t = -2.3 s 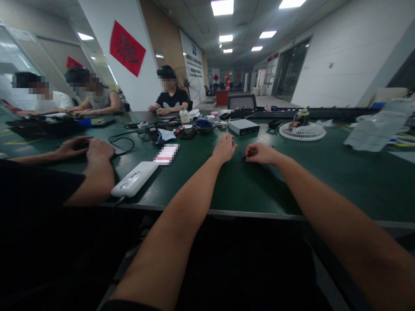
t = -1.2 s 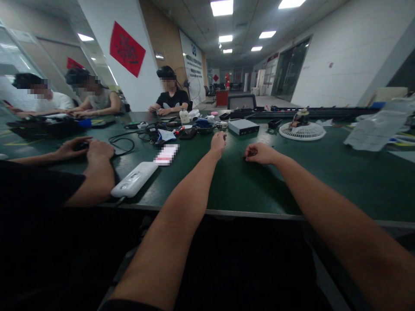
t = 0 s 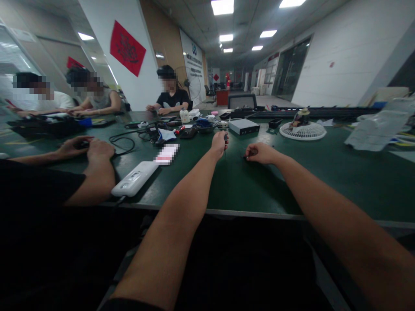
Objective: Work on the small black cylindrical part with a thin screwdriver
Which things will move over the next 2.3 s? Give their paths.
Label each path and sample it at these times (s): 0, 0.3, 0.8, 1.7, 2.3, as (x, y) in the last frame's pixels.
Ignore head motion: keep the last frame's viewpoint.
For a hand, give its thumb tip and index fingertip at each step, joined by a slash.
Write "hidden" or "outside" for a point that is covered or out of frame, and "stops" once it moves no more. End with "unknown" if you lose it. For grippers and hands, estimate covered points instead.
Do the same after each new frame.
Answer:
small black cylindrical part: (226, 139) (226, 139) (229, 138) (233, 156) (234, 153)
left hand: (224, 132)/(226, 134) (222, 127)/(227, 132) (237, 136)/(231, 139) (237, 158)/(235, 160) (236, 156)/(234, 155)
right hand: (248, 161)/(247, 157) (248, 161)/(247, 157) (241, 149)/(249, 147) (238, 152)/(241, 152) (237, 148)/(243, 149)

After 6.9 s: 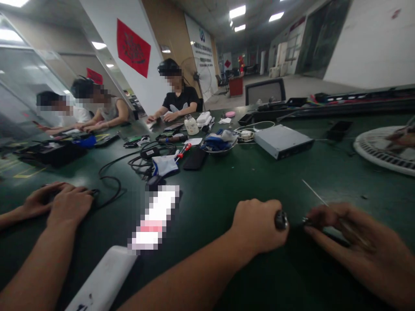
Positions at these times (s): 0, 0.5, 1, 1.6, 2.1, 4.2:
small black cylindrical part: (281, 220) (291, 236) (292, 236) (293, 238) (294, 242) (281, 219)
thin screwdriver: (337, 216) (338, 227) (341, 230) (336, 228) (329, 222) (407, 295)
tiny black insert piece: (305, 222) (308, 235) (308, 234) hidden hidden hidden
left hand: (287, 222)/(276, 220) (295, 242)/(282, 233) (299, 243)/(282, 235) (300, 245)/(285, 235) (303, 248)/(291, 235) (302, 223)/(285, 226)
right hand: (312, 236)/(329, 229) (316, 243)/(334, 245) (314, 246)/(328, 247) (313, 244)/(330, 252) (309, 242)/(319, 238) (360, 304)/outside

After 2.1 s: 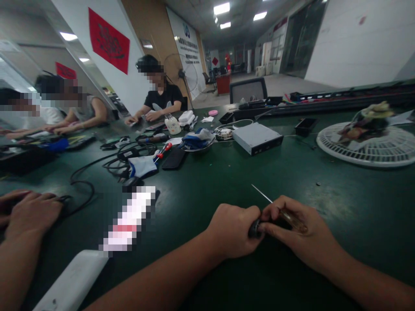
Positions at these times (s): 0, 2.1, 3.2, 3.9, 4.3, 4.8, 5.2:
small black cylindrical part: (255, 229) (245, 210) stops
thin screwdriver: (279, 208) (313, 258) (271, 213) (273, 220) (272, 216) (272, 217) (276, 217)
left hand: (263, 233)/(256, 223) (260, 212)/(248, 215) (245, 213)/(241, 208) stops
right hand: (263, 227)/(272, 223) (282, 270)/(284, 287) (275, 211)/(272, 221) (274, 217)/(273, 226) (275, 216)/(272, 222) (276, 215)/(274, 222) (278, 215)/(277, 223)

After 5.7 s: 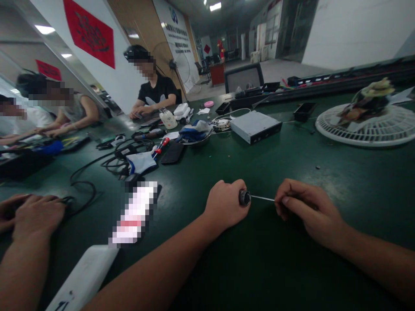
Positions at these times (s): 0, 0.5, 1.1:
thin screwdriver: (277, 200) (277, 202) (281, 182)
left hand: (248, 198)/(244, 198) (248, 198)/(244, 197) (244, 196)/(241, 190)
right hand: (279, 199)/(277, 206) (279, 200)/(278, 208) (276, 187)/(265, 181)

